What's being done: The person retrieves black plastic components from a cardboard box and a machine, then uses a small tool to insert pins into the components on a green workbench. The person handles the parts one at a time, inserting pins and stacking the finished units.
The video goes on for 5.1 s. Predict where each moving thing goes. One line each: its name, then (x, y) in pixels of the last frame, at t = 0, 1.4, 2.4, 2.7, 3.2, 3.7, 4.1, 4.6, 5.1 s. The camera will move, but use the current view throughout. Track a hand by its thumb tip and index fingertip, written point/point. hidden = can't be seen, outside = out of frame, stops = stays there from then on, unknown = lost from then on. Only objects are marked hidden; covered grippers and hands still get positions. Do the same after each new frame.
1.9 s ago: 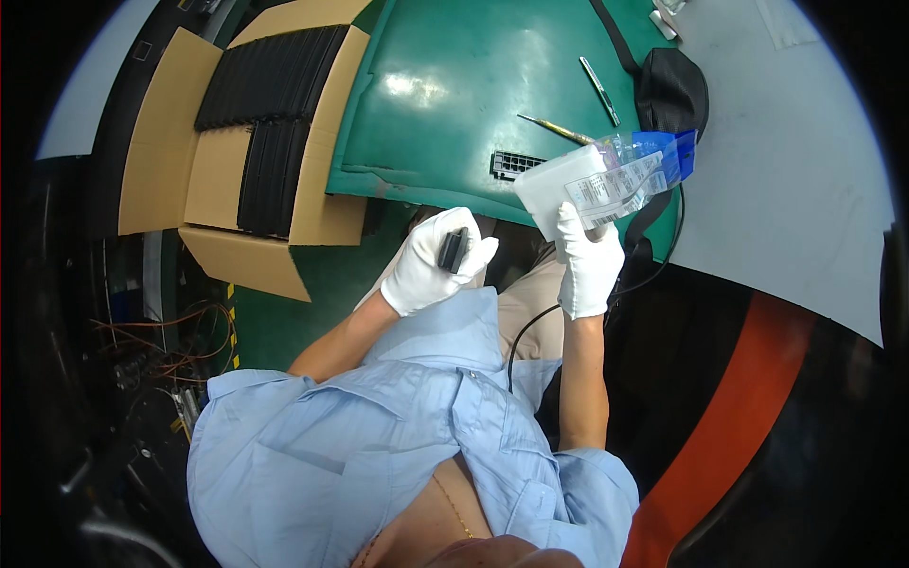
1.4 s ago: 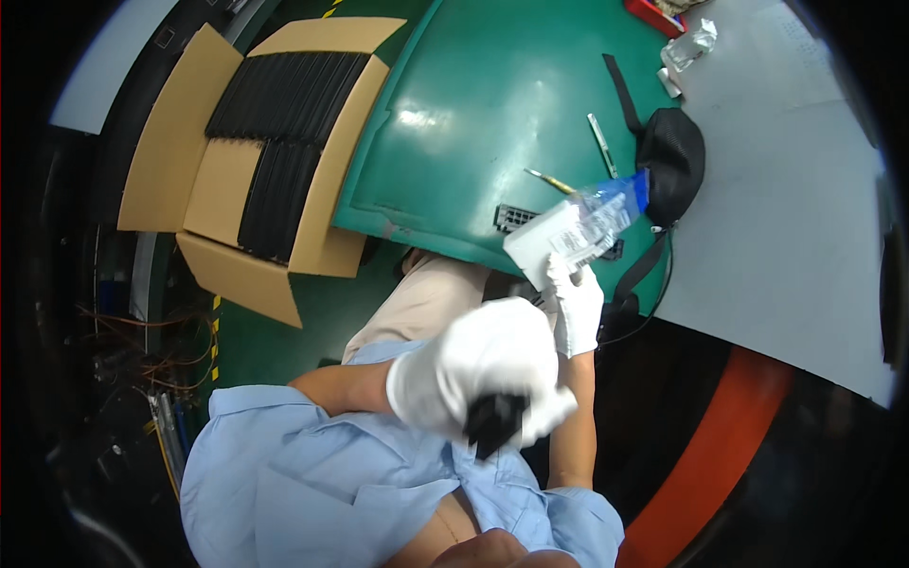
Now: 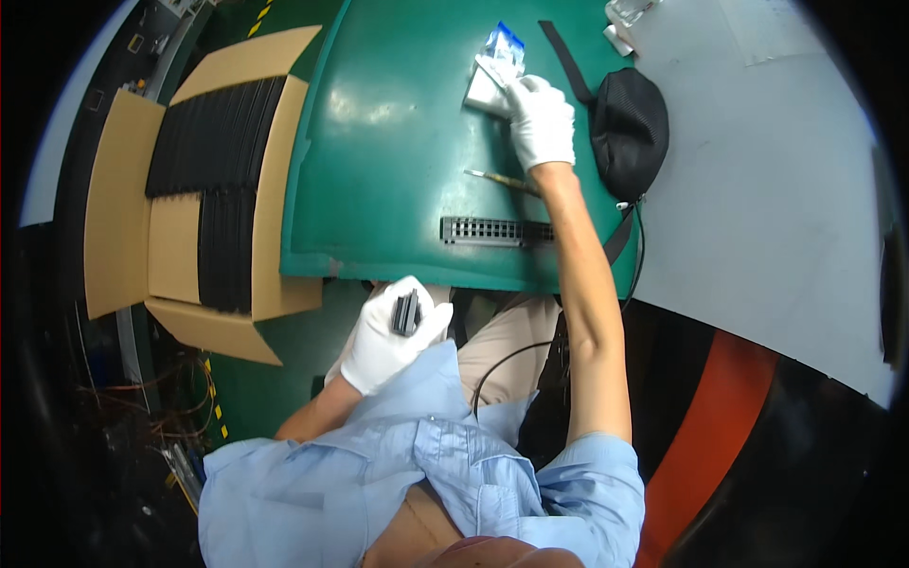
black plastic grille strip: (406, 314) (380, 343) (401, 356) (397, 351) (397, 355) (406, 387) (415, 394) (430, 388) (418, 390)
slim green utility knife: (501, 81) hidden hidden hidden hidden hidden hidden (524, 145) (524, 145)
yellow-handled hand tool: (506, 180) (427, 425) (417, 408) (414, 423) (418, 436) (429, 420) (453, 381) (512, 328) (460, 387)
left hand: (447, 314)/(424, 321) (377, 312)/(397, 292) (415, 327)/(425, 337) (411, 323)/(421, 332) (396, 320)/(419, 341) (388, 359)/(411, 396) (394, 374)/(415, 414) (412, 379)/(428, 396) (385, 343)/(428, 387)
right hand: (515, 97)/(505, 81) (395, 405)/(410, 386) (433, 411)/(424, 406) (423, 425)/(420, 420) (418, 438)/(423, 432) (430, 423)/(435, 422) (455, 381)/(464, 386) (482, 322)/(476, 297) (457, 387)/(459, 378)

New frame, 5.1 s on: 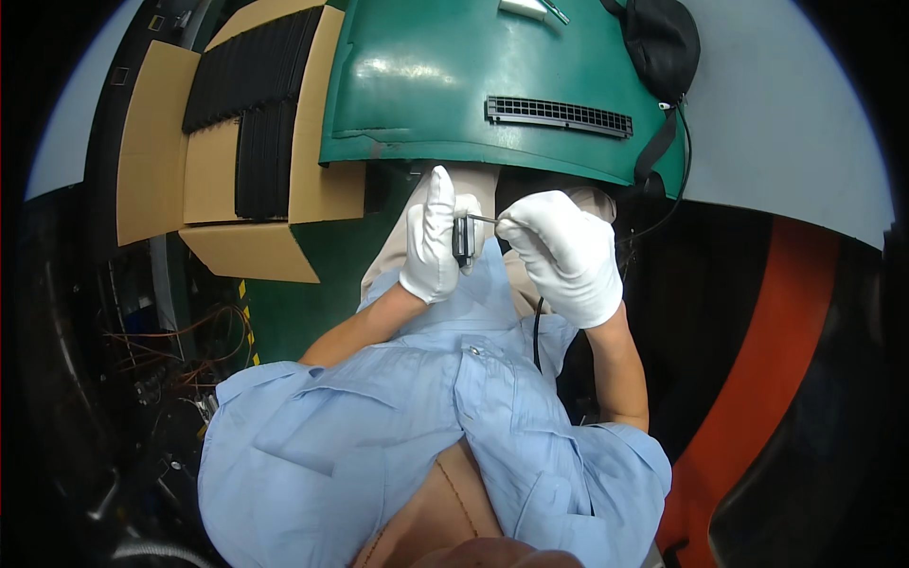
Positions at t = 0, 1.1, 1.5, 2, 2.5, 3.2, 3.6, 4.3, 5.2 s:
black plastic grille strip: (463, 239) (502, 277) (501, 195) (432, 177) (445, 186) (452, 218) (471, 253) (477, 243) (476, 256)
yellow-handled hand tool: (511, 224) (542, 246) (557, 259) (482, 238) (470, 281) (476, 263) (506, 237) (555, 159) (510, 248)
left hand: (427, 173)/(475, 245) (470, 206)/(508, 263) (554, 211)/(521, 65) (447, 127)/(468, 144) (462, 137)/(475, 161) (429, 170)/(456, 220) (443, 218)/(461, 275) (449, 231)/(466, 264) (452, 179)/(478, 254)
right hand: (507, 230)/(510, 216) (534, 247)/(541, 242) (517, 248)/(527, 236) (472, 244)/(483, 224) (476, 287)/(468, 277) (483, 272)/(475, 260) (504, 242)/(507, 238) (546, 155)/(547, 142) (516, 255)/(507, 240)

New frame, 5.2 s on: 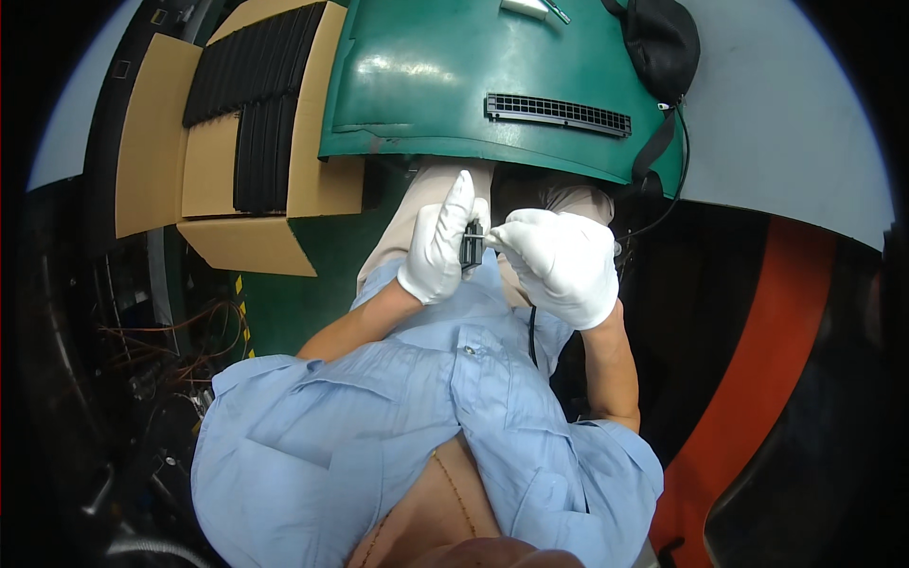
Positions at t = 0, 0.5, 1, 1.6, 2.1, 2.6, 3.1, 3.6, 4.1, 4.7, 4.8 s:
black plastic grille strip: (472, 247) (479, 265) (426, 232) (420, 82) (402, 81) stops
black plastic grille strip: (560, 114) (560, 114) (560, 114) (560, 114) (560, 114) (554, 105) (507, 155) (442, 178) (455, 200) (451, 193) (449, 192)
yellow-handled hand tool: (506, 241) (510, 272) (538, 229) (497, 163) (529, 180) (611, 205) (576, 219) (484, 275) (477, 243) (469, 281) (466, 289)
left hand: (449, 173)/(474, 247) (455, 190)/(476, 267) (391, 148)/(430, 236) (424, 77)/(424, 80) (522, 91)/(510, 46) (544, 127)/(537, 104) (469, 113)/(498, 84) (462, 141)/(466, 140) (474, 154)/(488, 170) (470, 151)/(481, 167) (467, 150)/(479, 166)
right hand: (511, 249)/(503, 234) (511, 274)/(511, 258) (501, 233)/(507, 204) (470, 149)/(476, 138) (510, 170)/(503, 170) (618, 181)/(573, 191) (520, 211)/(522, 209) (449, 271)/(478, 233) (483, 248)/(485, 241) (473, 284)/(474, 276) (475, 293)/(471, 279)

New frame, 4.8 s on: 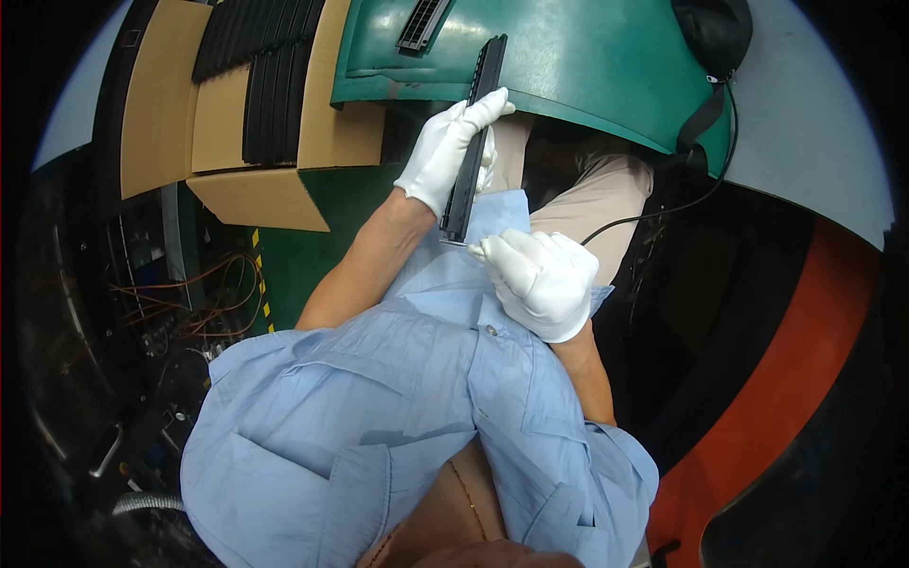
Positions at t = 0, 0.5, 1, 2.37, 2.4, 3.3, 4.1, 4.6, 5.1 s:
black plastic grille strip: (474, 142) (474, 167) (478, 221) (481, 178) (485, 179) (502, 206) (549, 101) (476, 102) (487, 115)
yellow-handled hand tool: (487, 253) (490, 247) (520, 221) (551, 182) (548, 181) (545, 210) (620, 218) (533, 187) (503, 222)
left hand: (497, 96)/(510, 117) (450, 116)/(489, 164) (460, 183)/(478, 245) (447, 87)/(497, 177) (448, 91)/(488, 187) (476, 118)/(502, 206) (623, 90)/outside (497, 52)/(519, 79) (514, 63)/(520, 99)
right hand: (496, 257)/(494, 242) (490, 252)/(500, 243) (523, 225)/(535, 223) (529, 190)/(556, 158) (539, 185)/(554, 172) (554, 220)/(549, 206) (578, 200)/(585, 190) (518, 185)/(534, 169) (512, 231)/(504, 215)

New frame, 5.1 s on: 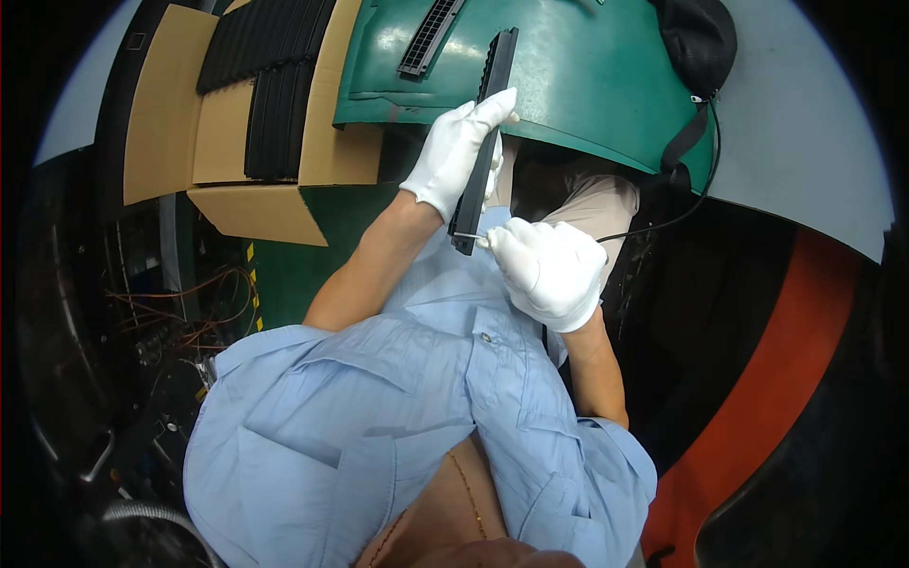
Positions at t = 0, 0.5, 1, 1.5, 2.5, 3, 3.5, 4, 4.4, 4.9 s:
black plastic grille strip: (483, 141) (485, 150) (484, 220) (489, 235) (486, 193) (499, 220) (504, 232) (450, 194) (432, 159) (482, 155)
yellow-handled hand tool: (497, 241) (501, 242) (523, 220) (574, 166) (559, 227) (532, 228) (537, 228) (570, 100) (598, 55) (597, 32)
left hand: (509, 93)/(514, 126) (466, 87)/(497, 145) (461, 178)/(482, 248) (469, 213)/(484, 259) (448, 114)/(497, 196) (486, 139)/(501, 222) (485, 150)/(506, 230) (409, 106)/(454, 192) (483, 119)/(465, 104) (534, 129)/(524, 127)
right hand: (505, 249)/(498, 234) (502, 245)/(503, 236) (525, 224)/(530, 218) (575, 159)/(587, 157) (520, 228)/(553, 192) (538, 238)/(534, 225) (550, 236)/(542, 226) (554, 86)/(565, 93) (528, 43)/(546, 30) (509, 62)/(550, 42)

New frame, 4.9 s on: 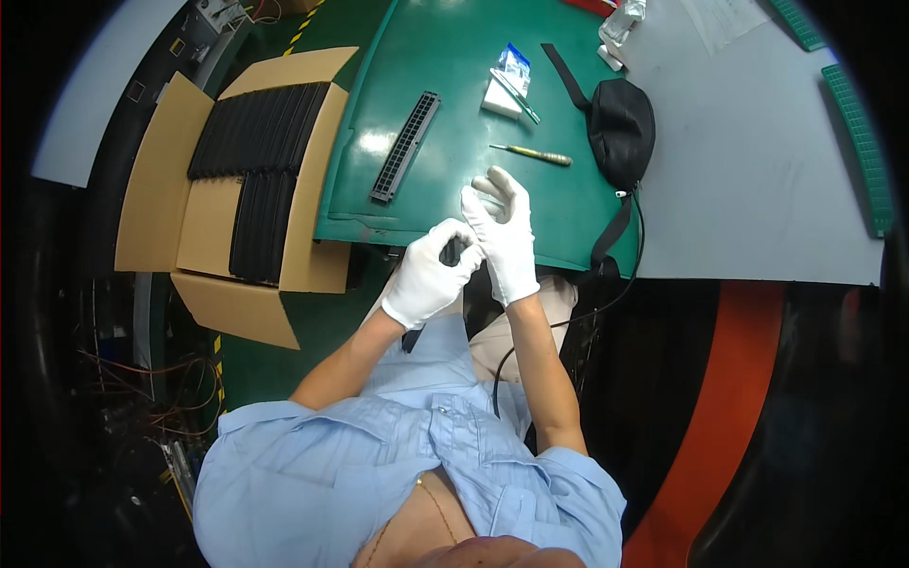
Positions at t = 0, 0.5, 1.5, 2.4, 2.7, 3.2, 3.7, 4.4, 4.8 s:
black plastic grille strip: (406, 146) (406, 146) (406, 146) (406, 146) (406, 146) (406, 146) (414, 142) (471, 241) (471, 250)
black plastic grille strip: (440, 275) (437, 274) (458, 300) (462, 309) (393, 254) (429, 246) (478, 249) stops
left hand: (480, 252)/(473, 251) (475, 243)/(470, 247) (498, 282)/(500, 277) (517, 297)/(511, 292) (336, 152)/(376, 156) (372, 131)/(424, 140) (425, 164)/(400, 148) (449, 208)/(476, 211) (446, 210)/(486, 210)
right hand: (461, 198)/(494, 173) (471, 208)/(503, 183) (500, 202)/(517, 186) (511, 192)/(515, 173) (417, 298)/(434, 241) (428, 298)/(426, 278) (474, 272)/(470, 272) (517, 247)/(471, 262) (479, 267)/(467, 270)

